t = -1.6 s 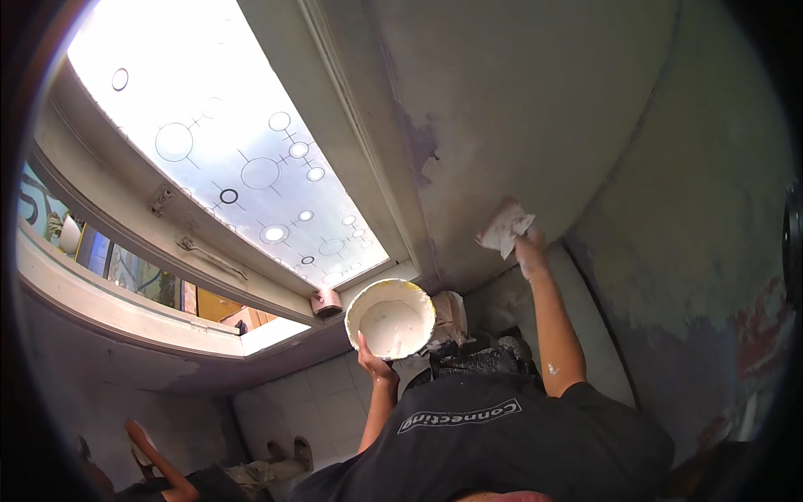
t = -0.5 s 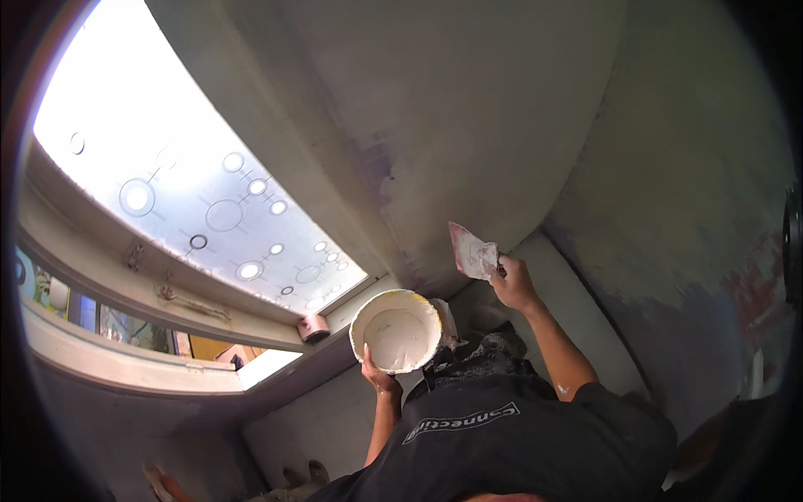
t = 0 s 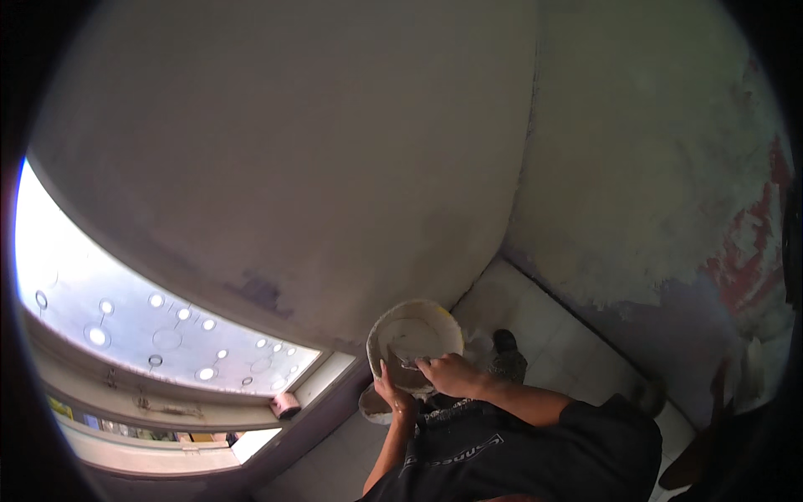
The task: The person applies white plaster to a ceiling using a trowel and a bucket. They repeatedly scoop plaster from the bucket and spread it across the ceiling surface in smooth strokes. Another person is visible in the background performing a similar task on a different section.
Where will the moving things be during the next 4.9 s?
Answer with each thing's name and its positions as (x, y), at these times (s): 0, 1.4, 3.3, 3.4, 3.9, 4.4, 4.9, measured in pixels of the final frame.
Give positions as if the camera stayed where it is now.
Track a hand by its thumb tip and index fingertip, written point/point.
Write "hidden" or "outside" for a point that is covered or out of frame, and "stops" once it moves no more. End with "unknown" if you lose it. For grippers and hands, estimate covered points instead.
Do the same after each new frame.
small plaster bucket: (415, 344) (401, 356) (384, 369) (383, 369) (381, 370) (384, 373) (389, 376)
wide plaster-covered trowel: (408, 363) outside (220, 138) (206, 81) (225, 169) outside (195, 90)
left hand: (381, 365)/(387, 356) (379, 383)/(387, 374) (359, 391)/(372, 387) (358, 390)/(371, 386) (357, 395)/(368, 387) (359, 396)/(369, 386) (368, 404)/(375, 393)
right hand: (433, 376)/(424, 365) outside (271, 124)/(236, 103) (266, 65)/(233, 42) (266, 166)/(226, 156) outside (270, 101)/(247, 60)

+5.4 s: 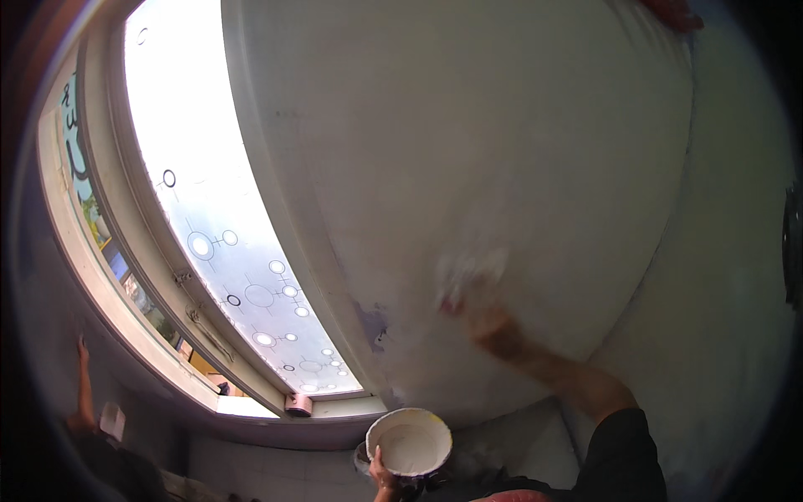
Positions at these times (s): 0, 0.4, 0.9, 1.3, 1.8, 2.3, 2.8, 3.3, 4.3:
small plaster bucket: (409, 442) (412, 440) (425, 432) (482, 405) (503, 404) (494, 403) (484, 402) (477, 401) (396, 449)
wide plaster-covered trowel: (468, 279) (504, 281) (469, 386) (499, 391) (518, 422) (502, 408) (495, 408) (485, 407) (540, 398)
left hand: (376, 449)/(386, 445) (378, 448)/(390, 441) (395, 450)/(400, 441) (443, 412)/(445, 400) (461, 401)/(458, 389) (456, 410)/(457, 398) (461, 423)/(438, 400) (471, 426)/(433, 402) (387, 465)/(388, 457)
right hand: (477, 302)/(474, 286) (514, 306)/(510, 296) (494, 394)/(489, 383) (515, 414)/(508, 398) (537, 437)/(522, 430) (524, 420)/(518, 405) (501, 427)/(499, 411) (485, 424)/(483, 419) (550, 405)/(548, 398)

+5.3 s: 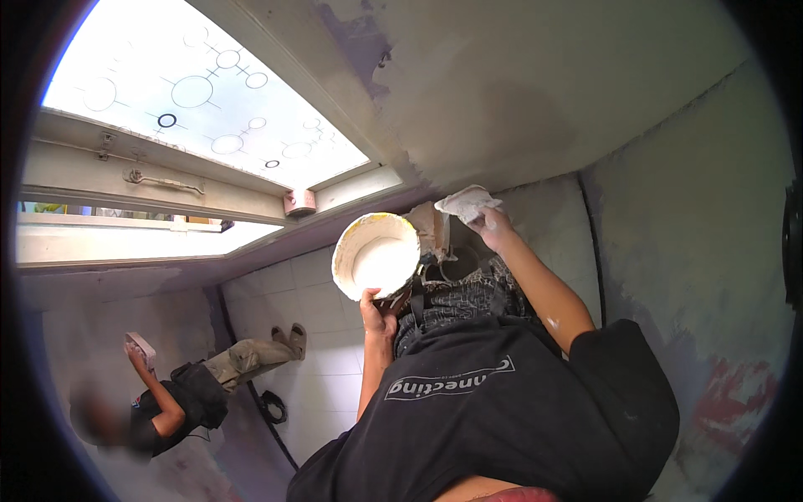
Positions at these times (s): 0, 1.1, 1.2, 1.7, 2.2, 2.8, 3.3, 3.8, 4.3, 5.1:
small plaster bucket: (376, 257) (346, 270) (345, 274) (337, 289) (337, 287) (333, 297) (335, 290) (335, 287) (348, 282) (344, 277)
wide plaster-covered trowel: (468, 205) (468, 202) (458, 213) (461, 184) (458, 202) (456, 172) (474, 191) (433, 202) (477, 159) (537, 124)
left hand: (376, 290)/(380, 275) (341, 302)/(345, 287) (341, 306)/(343, 290) (335, 319)/(333, 305) (333, 317)/(334, 302) (330, 326)/(331, 312) (332, 319)/(332, 304) (333, 316)/(336, 300) (342, 312)/(348, 299) (340, 308)/(345, 295)
right hand: (476, 206)/(475, 198) (469, 212)/(470, 205) (454, 218)/(456, 212) (462, 185)/(459, 181) (458, 212)/(460, 206) (462, 174)/(460, 170) (489, 208)/(486, 189) (435, 204)/(433, 198) (498, 171)/(494, 164) (558, 143)/(551, 132)

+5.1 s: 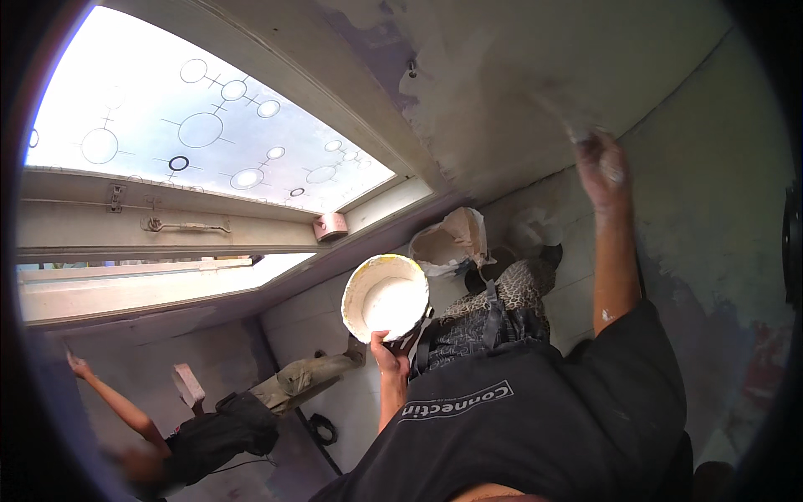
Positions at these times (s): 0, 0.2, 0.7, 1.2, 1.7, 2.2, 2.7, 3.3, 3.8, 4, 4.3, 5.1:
small plaster bucket: (385, 299) (388, 282) (485, 219) (571, 185) (576, 171) (513, 226) (495, 259) (501, 256) (499, 260) (502, 262) stops
wide plaster-covered trowel: (565, 119) (631, 132) (535, 213) (573, 205) (601, 184) (633, 144) (556, 174) (633, 157) (556, 157) (570, 146) (601, 165) (644, 128)
left hand: (384, 331)/(389, 315) (383, 317)/(387, 299) (445, 256)/(442, 235) (546, 225)/(524, 194) (561, 203)/(540, 190) (498, 265)/(487, 252) (478, 306)/(469, 287) (481, 297)/(473, 282) (479, 298)/(470, 283) (481, 300)/(473, 285) (484, 288)/(480, 275) (479, 290)/(479, 277)
right hand: (589, 138)/(580, 126) (641, 165)/(630, 144) (555, 243)/(558, 236) (584, 233)/(585, 226) (616, 183)/(603, 178) (643, 151)/(636, 148) (563, 163)/(560, 164) (636, 168)/(633, 162) (561, 158)/(560, 159) (574, 150)/(574, 147) (608, 172)/(602, 168) (657, 151)/(648, 140)

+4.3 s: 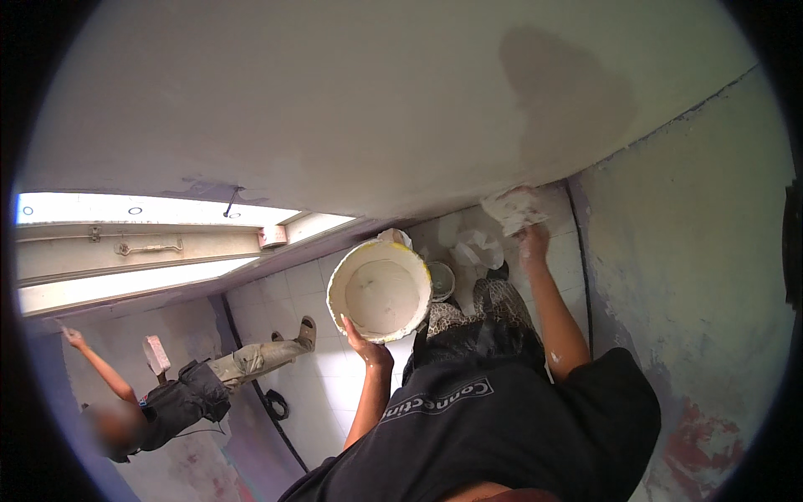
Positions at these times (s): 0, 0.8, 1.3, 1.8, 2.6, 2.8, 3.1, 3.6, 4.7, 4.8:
small plaster bucket: (379, 291) (379, 294) (419, 252) (461, 239) (469, 238) (471, 241) (470, 240) (434, 249) (376, 308) (373, 306)
wide plaster-covered trowel: (514, 210) (542, 184) (445, 250) (459, 259) (453, 285) (454, 285) (462, 273) (508, 237) (535, 202) (518, 221)
left hand: (342, 320)/(354, 306) (343, 319)/(356, 306) (367, 272)/(379, 254) (395, 250)/(408, 227) (409, 245)/(419, 226) (413, 247)/(420, 229) (415, 245)/(420, 228) (378, 268)/(392, 250) (337, 330)/(348, 319) (334, 328)/(345, 315)
right hand: (520, 218)/(518, 212) (550, 213)/(547, 197) (473, 281)/(465, 257) (475, 283)/(455, 264) (475, 294)/(460, 279) (476, 295)/(463, 278) (486, 288)/(472, 267) (529, 262)/(525, 242) (543, 211)/(549, 206) (526, 222)/(529, 222)

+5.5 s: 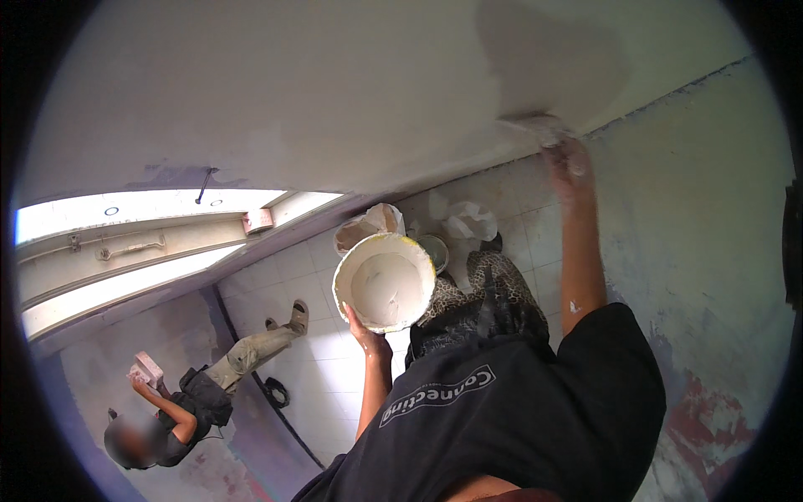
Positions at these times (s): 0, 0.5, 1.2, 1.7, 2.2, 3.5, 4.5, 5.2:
small plaster bucket: (384, 282) (388, 265) (467, 221) (478, 234) (468, 223) (402, 236) (377, 321) (372, 312)
wide plaster-covered trowel: (540, 128) (551, 171) (476, 256) (480, 246) (478, 235) (557, 174) (463, 164) (477, 188)
left hand: (344, 307)/(355, 294) (343, 296)/(351, 274) (401, 230)/(411, 209) (420, 241)/(422, 215) (412, 241)/(413, 214) (357, 262)/(366, 245) (348, 356)/(351, 339) (339, 349)/(344, 329)
right hand: (564, 145)/(558, 134) (569, 198)/(567, 173) (477, 278)/(468, 260) (499, 254)/(481, 238) (510, 258)/(498, 241) (579, 188)/(569, 176) (464, 163)/(461, 161) (486, 186)/(479, 181)

